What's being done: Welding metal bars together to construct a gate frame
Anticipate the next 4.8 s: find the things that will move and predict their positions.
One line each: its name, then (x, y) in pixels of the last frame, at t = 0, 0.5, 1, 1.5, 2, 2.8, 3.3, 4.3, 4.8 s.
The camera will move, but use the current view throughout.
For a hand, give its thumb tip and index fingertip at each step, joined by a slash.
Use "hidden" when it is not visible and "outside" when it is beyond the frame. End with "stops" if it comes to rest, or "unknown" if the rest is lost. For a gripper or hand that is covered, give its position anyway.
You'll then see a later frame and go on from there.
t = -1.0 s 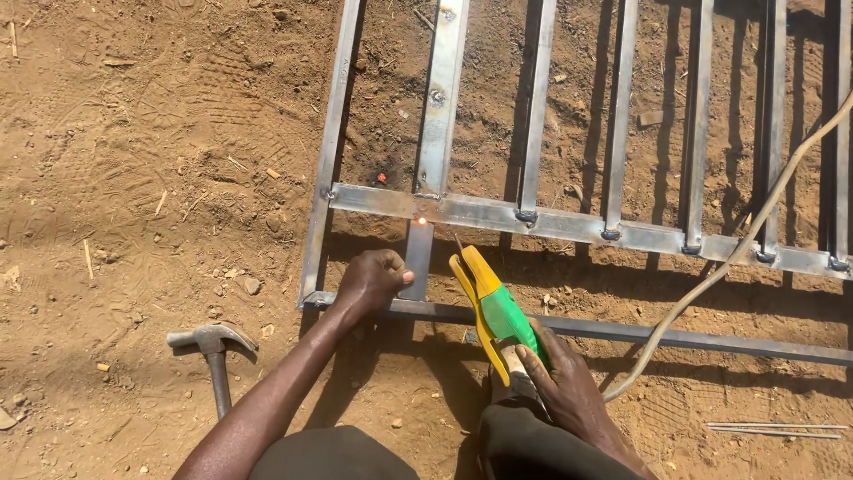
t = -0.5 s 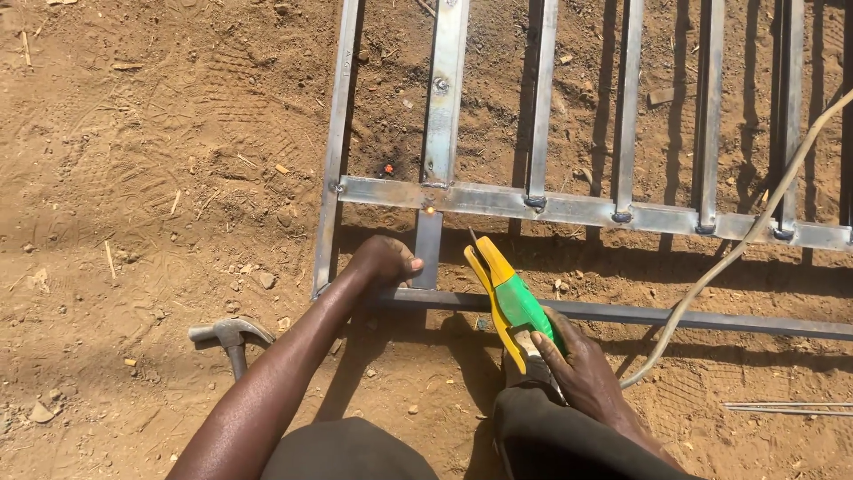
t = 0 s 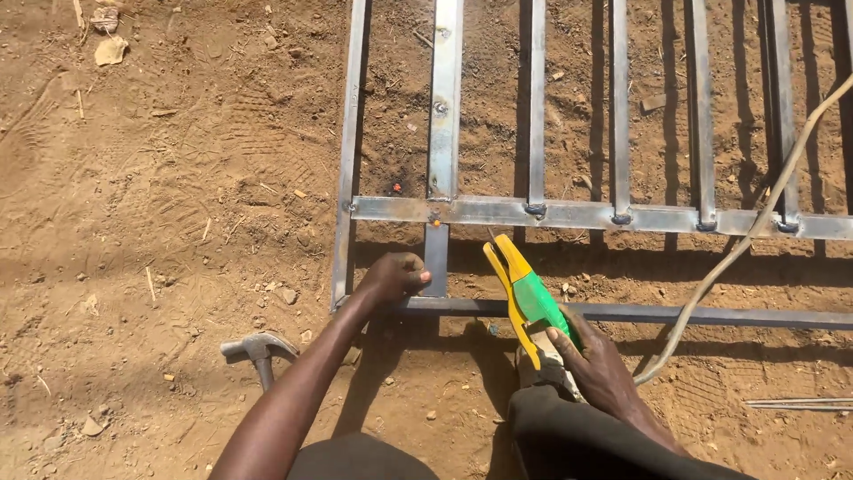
yellow and green welding electrode holder: (526, 296) (568, 338) (532, 355) (526, 351) (529, 354) (500, 343) (501, 343) (514, 345) (519, 349)
left hand: (431, 278)/(422, 284) (428, 274)/(421, 281) (429, 274)/(419, 275) (429, 272)/(419, 276) (389, 246)/(389, 255) (279, 403)/(267, 423) (284, 401)/(272, 419) (285, 395)/(269, 405) (288, 378)/(289, 388)
right hand: (555, 336)/(561, 302) (600, 377)/(601, 345) (569, 388)/(570, 350) (563, 385)/(566, 351) (563, 385)/(570, 352) (534, 364)/(534, 342) (532, 362)/(532, 344) (548, 372)/(549, 340) (553, 376)/(554, 347)

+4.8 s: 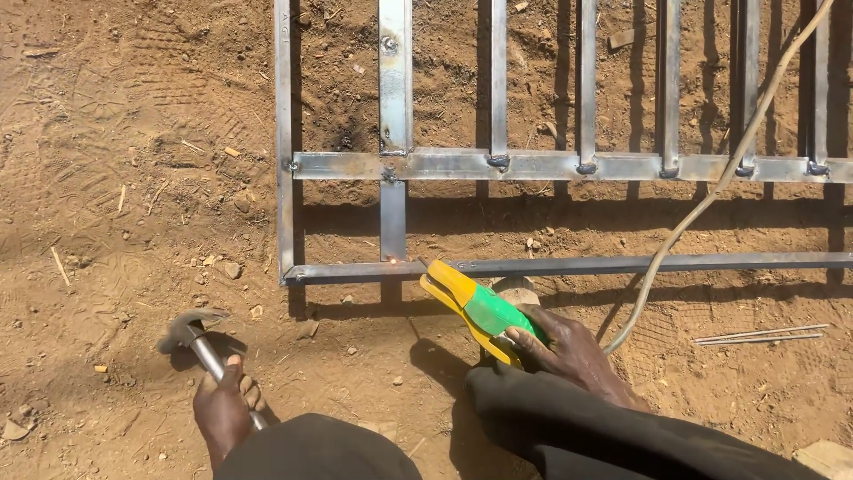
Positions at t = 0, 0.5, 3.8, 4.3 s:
yellow and green welding electrode holder: (481, 309) (482, 314) (449, 224) (454, 230)
metal claw hammer: (200, 347) (279, 262) outside (251, 380)
left hand: (235, 357)/(238, 368) (284, 297)/(307, 321) outside (255, 409)/(251, 428)
right hand: (515, 335)/(516, 304) (517, 339)/(516, 309) (419, 273)/(417, 260) (485, 257)/(488, 228)

